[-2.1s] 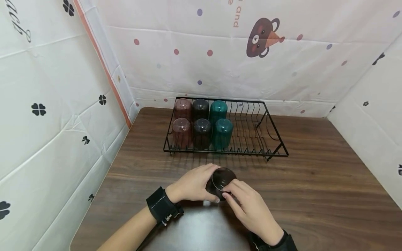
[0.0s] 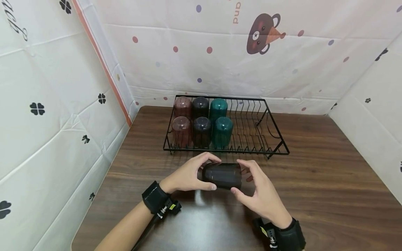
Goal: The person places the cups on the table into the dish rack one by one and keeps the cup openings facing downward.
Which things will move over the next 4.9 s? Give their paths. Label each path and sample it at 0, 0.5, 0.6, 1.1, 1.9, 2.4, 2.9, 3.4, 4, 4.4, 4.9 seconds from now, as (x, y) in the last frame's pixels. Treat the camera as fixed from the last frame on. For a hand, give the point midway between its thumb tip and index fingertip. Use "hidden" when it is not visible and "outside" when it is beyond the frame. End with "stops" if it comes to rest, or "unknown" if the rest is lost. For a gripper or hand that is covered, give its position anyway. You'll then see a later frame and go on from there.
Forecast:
dark gray translucent cup: (222, 176) (228, 179) (228, 179) (226, 177) (229, 170) (231, 155) (241, 134) (246, 129) (250, 130) (248, 135) (246, 135)
left hand: (220, 176) (221, 173) (223, 172) (233, 174) (234, 167) (236, 150) (247, 130) (252, 124) (257, 126) (254, 131) (253, 130)
right hand: (236, 177) (237, 183) (235, 184) (228, 187) (253, 168) (265, 161) stops

